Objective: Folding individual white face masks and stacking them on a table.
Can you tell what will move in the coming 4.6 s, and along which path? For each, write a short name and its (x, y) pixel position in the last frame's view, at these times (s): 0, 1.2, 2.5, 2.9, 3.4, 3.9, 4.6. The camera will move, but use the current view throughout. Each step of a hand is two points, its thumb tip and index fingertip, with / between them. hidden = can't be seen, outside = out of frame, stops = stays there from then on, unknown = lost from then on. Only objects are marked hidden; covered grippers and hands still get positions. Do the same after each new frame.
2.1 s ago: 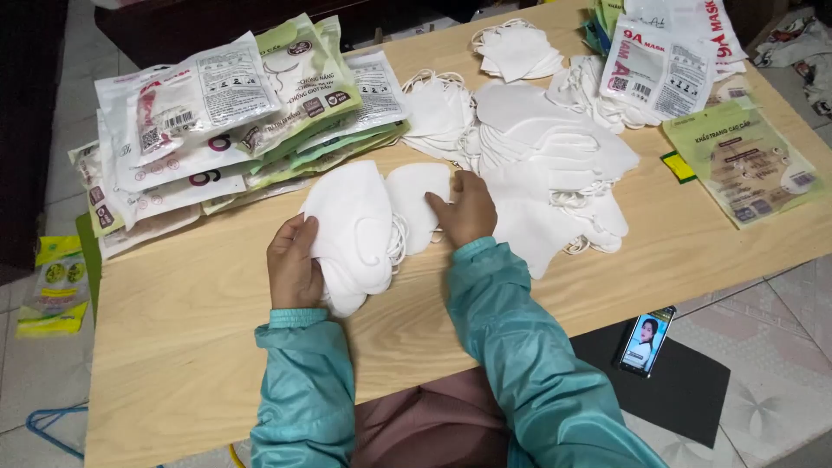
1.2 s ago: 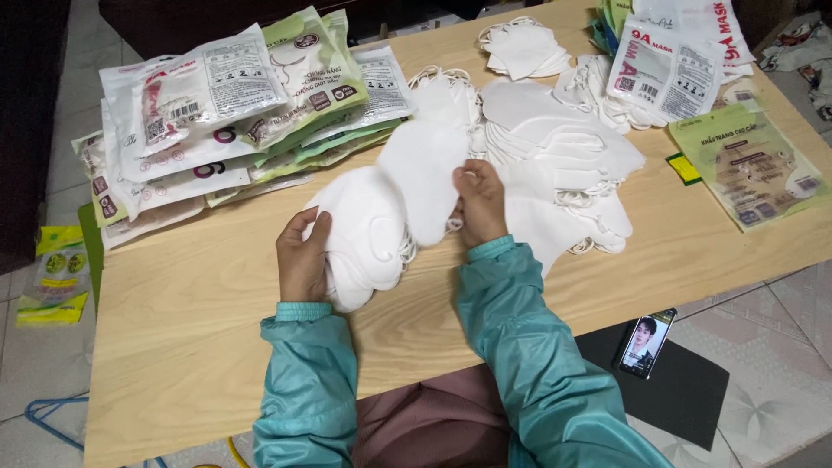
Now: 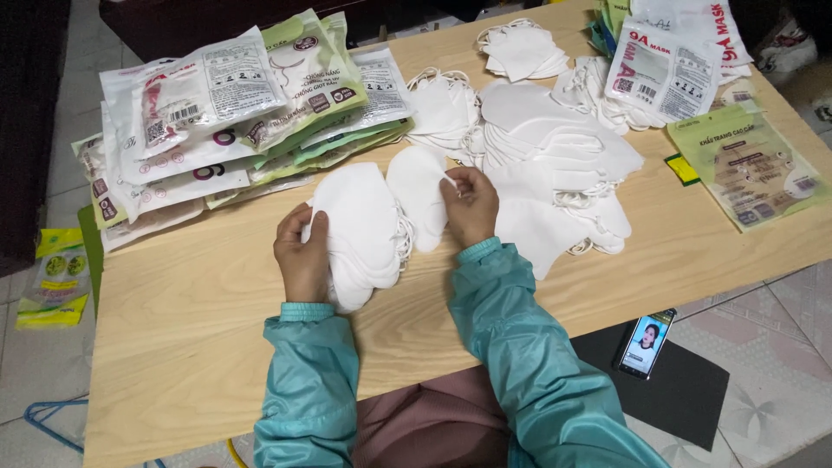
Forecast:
thick stack of white masks: (360, 235) (358, 243) (357, 242) (371, 246) (347, 240) (431, 181) (430, 178)
bunch of folded white masks: hidden hidden hidden (321, 211) (265, 223) (291, 216) (278, 221)
white face mask: hidden (435, 184) (384, 203) hidden hidden hidden hidden
left hand: (320, 216)/(317, 215) (355, 220)/(334, 190) (362, 212)/(343, 190) (303, 210)/(266, 188) (252, 222)/(235, 201) (275, 218)/(248, 192) (260, 220)/(242, 198)
right hand: (443, 183)/(448, 174) (406, 194)/(410, 181) (413, 192)/(422, 175) (403, 190)/(411, 178) (352, 239)/(390, 180) (447, 187)/(485, 137) (358, 259)/(363, 239)

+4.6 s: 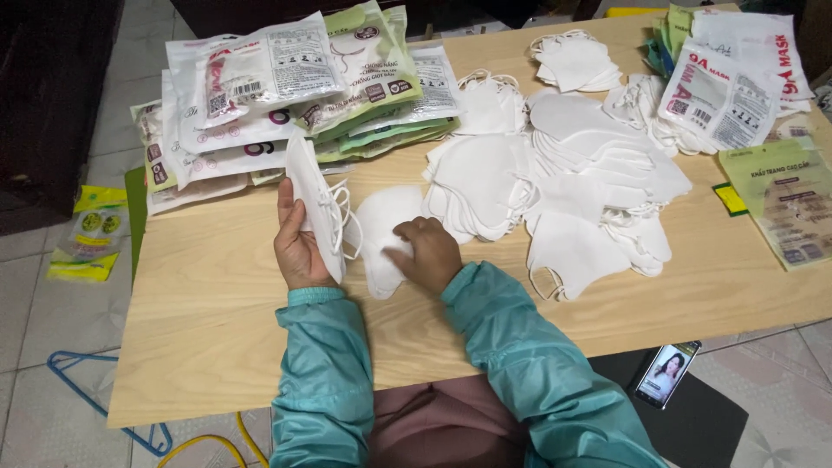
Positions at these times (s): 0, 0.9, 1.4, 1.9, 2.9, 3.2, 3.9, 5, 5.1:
bunch of folded white masks: (318, 205) (373, 212) (333, 200) (324, 200) (352, 204) (300, 210) (373, 221) (392, 227) (393, 227)
white face mask: (387, 231) (385, 202) hidden hidden hidden hidden hidden hidden hidden
white face mask: hidden (383, 275) (393, 238) (386, 236) (390, 247) hidden hidden hidden hidden
white face mask: hidden hidden hidden hidden hidden (385, 236) (410, 180) hidden hidden
left hand: (302, 202)/(287, 178) (350, 192)/(345, 178) (312, 194)/(268, 182) (306, 196)/(260, 178) (324, 200)/(294, 173) (298, 198)/(282, 176) (345, 192)/(346, 187) (354, 204)/(366, 188) (359, 202)/(368, 188)
right hand: (390, 252)/(396, 233) (413, 216)/(418, 209) (388, 243)/(393, 226) (394, 255)/(390, 249) (411, 215)/(407, 209) (377, 276)/(382, 244) (431, 207)/(435, 196) (486, 188)/(490, 186) (476, 187)/(476, 187)

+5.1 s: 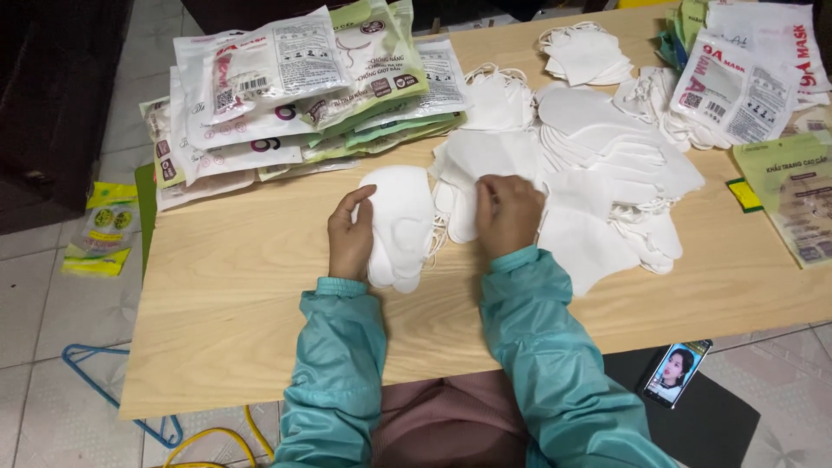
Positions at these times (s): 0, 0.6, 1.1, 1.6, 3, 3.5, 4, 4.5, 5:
white face mask: (484, 162) (397, 211) hidden hidden hidden hidden hidden hidden hidden
white face mask: hidden (489, 164) (488, 168) (488, 167) (487, 167) (415, 207) (399, 217) hidden hidden
white face mask: hidden hidden hidden hidden hidden (492, 174) (492, 174) (488, 171) (411, 213)
left hand: (364, 200)/(372, 186) (365, 201)/(357, 176) (369, 206)/(376, 191) (370, 207)/(377, 192) (371, 208)/(377, 193) (375, 193)/(381, 190) (371, 205)/(359, 180) (373, 207)/(376, 192) (392, 203)/(380, 192)
right hand: (481, 185)/(481, 185) (448, 198)/(450, 188) (490, 199)/(489, 194) (493, 203)/(493, 193) (483, 202)/(485, 190) (419, 224)/(415, 213) (472, 209)/(482, 190) (477, 195)/(480, 196) (399, 235)/(398, 228)

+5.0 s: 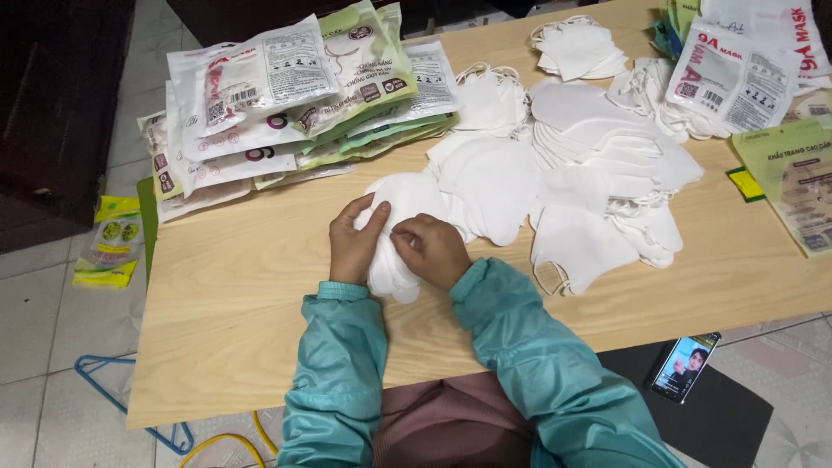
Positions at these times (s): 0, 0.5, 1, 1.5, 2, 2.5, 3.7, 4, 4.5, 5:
bunch of folded white masks: (394, 242) (401, 234) (398, 238) (398, 238) (384, 228) (404, 232) (392, 232) (398, 235) (402, 247) (399, 235)
white face mask: (490, 182) (488, 173) (426, 207) (403, 222) hidden hidden hidden hidden hidden hidden
white face mask: hidden hidden hidden (480, 170) (477, 157) (434, 193) (395, 219) hidden hidden hidden
white face mask: hidden hidden hidden hidden hidden (492, 171) (482, 172) (479, 172) (423, 211) (400, 224)
left hand: (387, 205)/(375, 195) (370, 215)/(366, 185) (380, 203)/(378, 195) (372, 215)/(371, 198) (350, 211)/(349, 190) (377, 188)/(384, 193) (363, 215)/(333, 185) (371, 218)/(368, 191) (403, 216)/(395, 203) (367, 210)/(365, 200)
right hand: (396, 237)/(394, 230) (480, 210)/(484, 195) (431, 216)/(429, 208) (429, 206)/(430, 195) (456, 196)/(459, 177) (414, 211)/(411, 203) (470, 205)/(469, 196) (468, 208)/(471, 198) (420, 225)/(417, 217) (471, 206)/(494, 175)

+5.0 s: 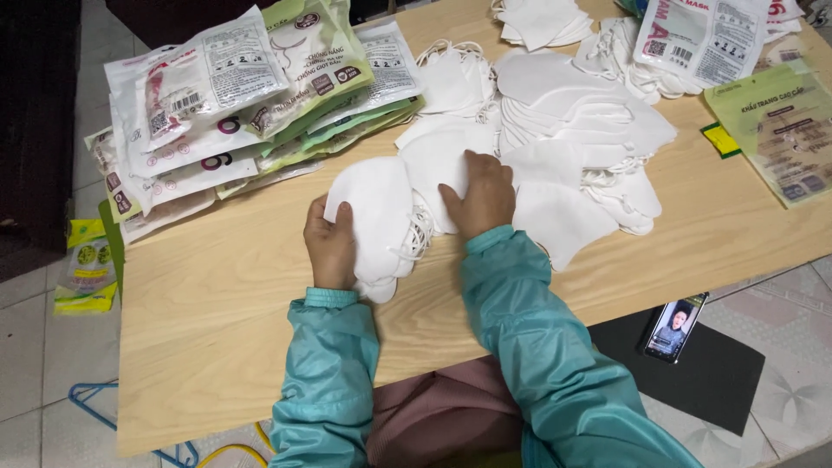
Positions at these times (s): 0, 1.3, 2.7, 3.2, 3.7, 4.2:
white face mask: (445, 166) (370, 209) hidden hidden hidden hidden
white face mask: hidden (451, 158) (386, 197) (376, 211) hidden hidden
white face mask: hidden hidden hidden (447, 162) (454, 142) (381, 211)
left hand: (341, 204)/(338, 194) (346, 203)/(346, 195) (353, 203)/(359, 202) (339, 206)/(345, 205) (344, 207)/(347, 190) (344, 207)/(342, 192)
right hand: (447, 188)/(467, 154) (390, 200)/(402, 199) (417, 190)/(422, 188) (458, 177)/(494, 146) (484, 151)/(487, 153) (444, 168)/(451, 163)

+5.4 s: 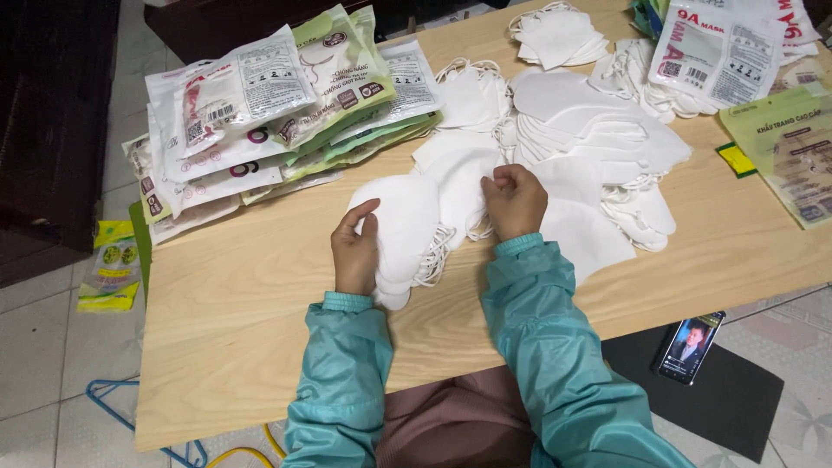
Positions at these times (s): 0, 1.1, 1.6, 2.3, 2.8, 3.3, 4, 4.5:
white face mask: (465, 182) (405, 226) hidden hidden hidden hidden hidden hidden
white face mask: hidden (459, 177) (461, 180) (405, 218) (403, 225) hidden hidden hidden
white face mask: hidden hidden hidden (465, 165) (464, 173) (476, 165) (405, 221) (409, 228)
right hand: (487, 182)/(496, 175) (479, 181)/(495, 168) (468, 185)/(476, 190) (428, 208)/(429, 209) (476, 190)/(511, 159) (493, 167)/(492, 158) (428, 209)/(426, 199) (472, 184)/(500, 157)

